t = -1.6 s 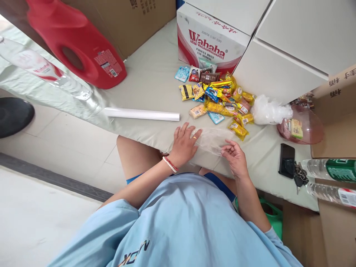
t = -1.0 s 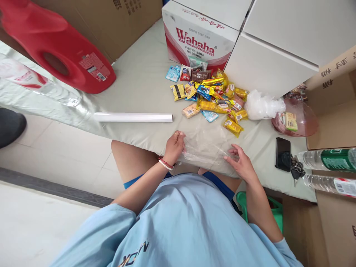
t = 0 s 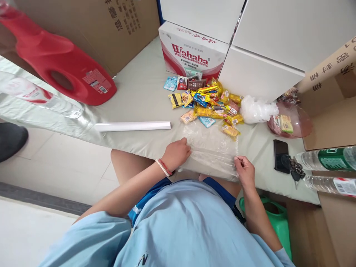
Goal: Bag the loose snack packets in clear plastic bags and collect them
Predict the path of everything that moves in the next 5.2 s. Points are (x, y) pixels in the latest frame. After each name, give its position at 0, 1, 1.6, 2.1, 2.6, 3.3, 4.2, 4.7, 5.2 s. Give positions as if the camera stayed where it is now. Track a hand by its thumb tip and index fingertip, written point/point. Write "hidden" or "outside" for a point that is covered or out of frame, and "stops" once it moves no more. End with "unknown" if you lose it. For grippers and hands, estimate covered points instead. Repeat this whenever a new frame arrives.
clear plastic bag: (211, 151) (216, 152) (201, 150) stops
blue snack packet: (200, 99) (200, 99) (199, 101) (200, 143) (201, 148) (191, 148) stops
yellow snack packet with black stripe: (187, 98) (187, 98) (187, 98) (187, 98) (187, 98) (186, 98) (198, 145) (198, 147) (202, 147)
left hand: (191, 150)/(187, 154) (201, 145)/(201, 144) (192, 148)/(190, 134) (189, 146)/(189, 134) (189, 145)/(185, 132) (186, 144)/(184, 131) (187, 145)/(185, 131) (187, 145)/(185, 132) (175, 149)/(183, 137)
right hand: (235, 157)/(234, 159) (184, 167)/(178, 157) (201, 107)/(205, 98) (201, 135)/(199, 138) (201, 152)/(200, 142) (188, 97)/(183, 94) (197, 152)/(196, 137) (201, 153)/(197, 140) (205, 167)/(204, 146)

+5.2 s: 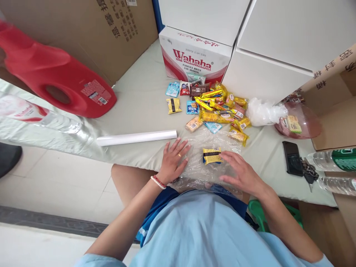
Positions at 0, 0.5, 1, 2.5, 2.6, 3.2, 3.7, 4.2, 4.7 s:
clear plastic bag: (209, 159) (211, 158) (214, 152) (218, 154) (217, 154) (209, 157) (205, 156) (222, 154) (220, 154)
left hand: (184, 159)/(191, 145) (183, 171)/(188, 171) (185, 139)/(184, 143) (209, 158)/(213, 153) (210, 158)/(214, 153) (201, 160)/(210, 159) (192, 151)/(186, 151) (210, 155)/(214, 150) (213, 164)/(217, 159)
right hand: (219, 177)/(216, 155) (235, 176)/(227, 174) (236, 144)/(234, 147) (218, 137)/(219, 130) (213, 138)/(214, 132) (211, 161)/(203, 157) (212, 163)/(202, 162) (218, 166)/(206, 163) (225, 156)/(224, 157)

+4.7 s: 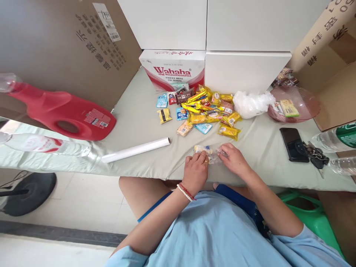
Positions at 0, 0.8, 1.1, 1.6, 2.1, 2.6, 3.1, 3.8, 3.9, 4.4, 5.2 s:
clear plastic bag: (207, 153) (210, 152) (212, 153) (307, 99) (284, 109) (288, 114) stops
blue snack packet: hidden (207, 151) (212, 153) (307, 99) (284, 110) (288, 114) stops
yellow snack packet with black stripe: (202, 151) (214, 153) hidden hidden hidden hidden hidden hidden hidden hidden hidden
clear plastic bag: hidden hidden hidden hidden hidden hidden (278, 96) (205, 160) (205, 161) (210, 163) (212, 166)
left hand: (205, 164)/(210, 159) (209, 163)/(212, 159) (217, 174)/(223, 173) (186, 161)/(189, 157) (187, 162)/(190, 157) (187, 163)/(191, 158) (185, 162)/(189, 160) (193, 159)/(194, 162) (195, 159)/(195, 164) (208, 166)/(203, 159) (211, 170)/(207, 171)
right hand: (216, 154)/(216, 155) (217, 150)/(211, 154) (212, 159)/(211, 151) (313, 96)/(315, 93) (292, 107)/(293, 108) (272, 89)/(272, 88) (284, 96)/(281, 97) (217, 157)/(219, 163) (215, 159)/(216, 156) (209, 157)/(210, 157) (211, 167)/(210, 156)

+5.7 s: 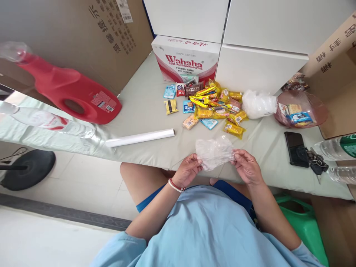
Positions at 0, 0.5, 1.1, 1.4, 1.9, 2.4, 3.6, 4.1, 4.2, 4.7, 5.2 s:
clear plastic bag: (215, 152) (224, 160) (222, 151) (225, 150) (221, 157) (219, 154) (208, 153) stops
dark brown snack packet: (194, 89) (194, 89) (194, 89) (194, 89) (194, 89) (194, 89) (194, 89) (192, 90) (192, 88) (191, 88) (206, 146)
left hand: (202, 161)/(198, 161) (218, 157)/(212, 146) (192, 138)/(189, 143) (201, 151)/(193, 142) (188, 140)/(191, 151) (188, 135)/(190, 142) (193, 150)/(189, 136) (191, 149)/(188, 135) (191, 149)/(188, 136) (193, 150)/(189, 135) (196, 155)/(189, 136)
right hand: (235, 155)/(235, 155) (239, 159)/(237, 161) (254, 156)/(253, 158) (259, 153)/(258, 155) (256, 153)/(255, 155) (212, 171)/(208, 162) (221, 144)/(219, 141) (197, 92)/(195, 86) (199, 93)/(197, 85) (196, 92)/(197, 86) (208, 150)/(210, 150)

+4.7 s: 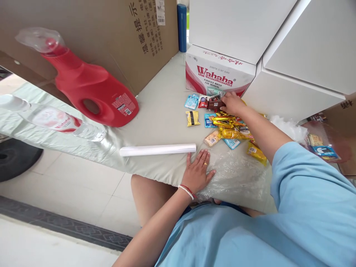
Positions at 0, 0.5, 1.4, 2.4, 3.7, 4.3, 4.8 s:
clear plastic bag: (236, 177) (236, 177) (236, 177) (236, 177) (238, 176) (234, 180) (229, 180)
dark brown snack packet: (216, 103) (231, 169) (238, 175) (227, 180) (234, 183) (231, 180) (226, 180)
left hand: (215, 171)/(211, 153) (219, 178)/(212, 154) (216, 173)/(212, 154) (214, 169)/(212, 154) (203, 168)/(205, 162) (223, 174)/(221, 168) unknown
right hand: (220, 108)/(222, 102) (234, 174)/(233, 173) (240, 182)/(239, 174) (229, 186)/(230, 177) (266, 169)/(260, 164) (235, 174)/(227, 169) (234, 192)/(222, 183)

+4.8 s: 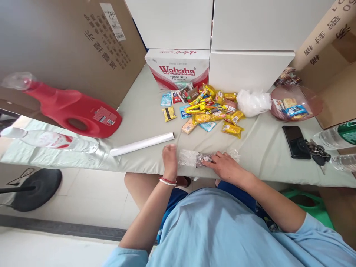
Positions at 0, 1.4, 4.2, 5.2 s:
clear plastic bag: (206, 158) (203, 157) hidden (275, 100)
dark brown snack packet: (205, 159) (203, 158) hidden (275, 100)
right hand: (213, 167)/(202, 162) (208, 154)/(206, 156) (277, 81)/(275, 80) (223, 156)/(225, 151)

